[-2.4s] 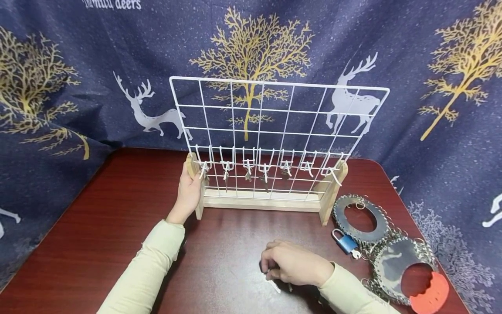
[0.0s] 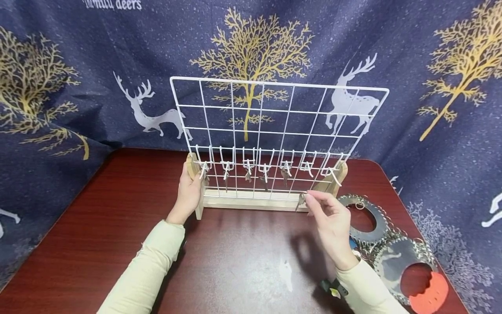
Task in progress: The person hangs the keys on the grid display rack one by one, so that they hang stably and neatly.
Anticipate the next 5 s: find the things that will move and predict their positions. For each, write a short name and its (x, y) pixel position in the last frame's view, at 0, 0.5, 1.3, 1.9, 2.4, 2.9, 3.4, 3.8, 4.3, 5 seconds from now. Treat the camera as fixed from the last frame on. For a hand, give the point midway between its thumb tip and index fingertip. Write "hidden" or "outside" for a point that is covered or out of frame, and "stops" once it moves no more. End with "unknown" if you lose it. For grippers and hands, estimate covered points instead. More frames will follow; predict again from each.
small silver key on a ring: (300, 201) (304, 189) (305, 186) (307, 184) (305, 177) stops
small silver key on a ring: (288, 277) (288, 277) (288, 277) (288, 277) (288, 277) (288, 277) (289, 279) (289, 277) (288, 267) (304, 221)
right hand: (308, 195) (313, 183) (314, 179) (313, 180) (294, 207) (280, 268) (283, 267) (288, 265) (287, 257) (305, 219)

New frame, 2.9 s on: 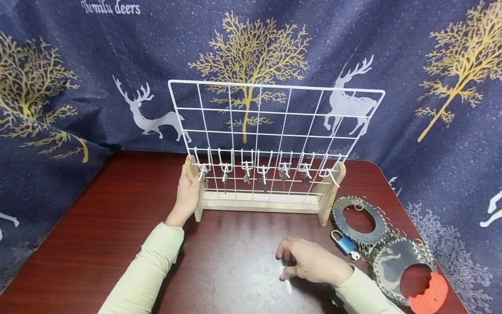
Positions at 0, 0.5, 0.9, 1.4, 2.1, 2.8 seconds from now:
small silver key on a ring: (286, 281) (286, 280) (287, 277) (286, 267) (302, 221) (339, 192)
right hand: (279, 269) (282, 269) (287, 267) (286, 259) (304, 220) (344, 188)

